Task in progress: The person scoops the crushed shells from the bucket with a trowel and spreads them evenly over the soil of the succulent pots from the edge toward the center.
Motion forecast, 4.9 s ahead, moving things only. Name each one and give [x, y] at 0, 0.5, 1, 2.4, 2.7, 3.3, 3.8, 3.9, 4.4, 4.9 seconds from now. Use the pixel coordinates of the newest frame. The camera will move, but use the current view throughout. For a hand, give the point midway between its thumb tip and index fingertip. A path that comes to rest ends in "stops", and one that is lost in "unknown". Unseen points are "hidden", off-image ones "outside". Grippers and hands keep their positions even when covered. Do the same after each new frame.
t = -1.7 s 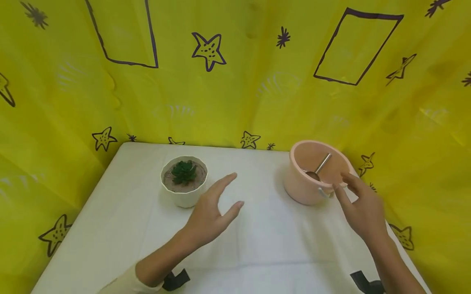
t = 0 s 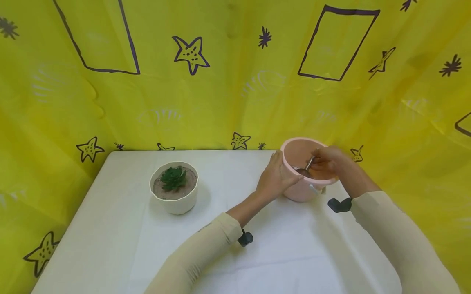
right hand: [315, 156] [312, 152] [328, 138] [327, 147] [326, 147] [327, 148] [327, 151] [326, 151] [326, 151] [321, 155]

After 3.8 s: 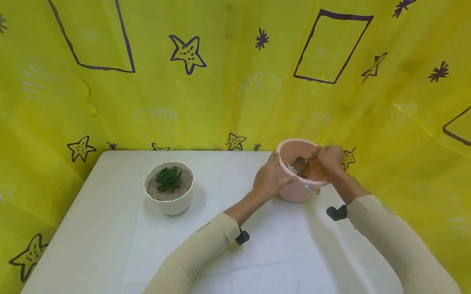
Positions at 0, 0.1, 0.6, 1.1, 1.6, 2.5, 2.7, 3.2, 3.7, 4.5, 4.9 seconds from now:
metal scoop: [302, 164] [299, 164] [299, 165] [296, 165] [294, 166] [292, 167] [292, 167] [293, 167] stops
right hand: [321, 152] [320, 152] [321, 152] [316, 156] [310, 154] [301, 154] [298, 154] [298, 154] [299, 154] [304, 154] [306, 153]

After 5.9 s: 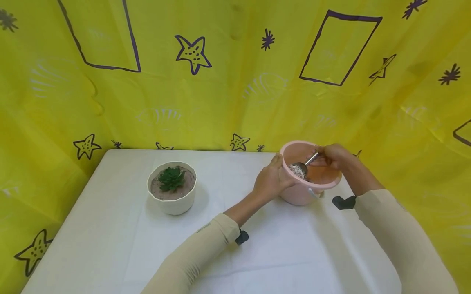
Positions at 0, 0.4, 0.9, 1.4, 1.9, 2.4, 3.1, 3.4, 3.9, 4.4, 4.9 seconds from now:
metal scoop: [302, 167] [303, 167] [304, 165] [305, 160] [306, 157] [311, 155] [317, 151] [320, 151] [324, 151] [319, 151] [310, 148]
right hand: [316, 151] [319, 149] [326, 149] [330, 148] [334, 148] [341, 149] [345, 149] [347, 149] [353, 151] [349, 150] [340, 145]

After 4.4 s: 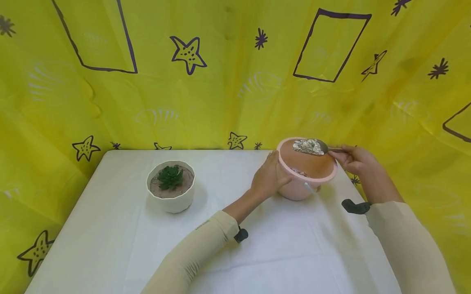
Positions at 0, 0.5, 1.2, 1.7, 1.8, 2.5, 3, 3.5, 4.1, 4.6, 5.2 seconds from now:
metal scoop: [314, 147] [305, 144] [284, 137] [264, 134] [260, 134] [237, 141] [222, 149] [214, 158] [207, 163] stops
left hand: [289, 163] [285, 160] [257, 156] [243, 156] [240, 157] [190, 163] [172, 174] [165, 182] [164, 183] unknown
right hand: [343, 145] [334, 141] [312, 131] [291, 127] [288, 127] [265, 130] [249, 138] [241, 145] [236, 148] [234, 147] [235, 144]

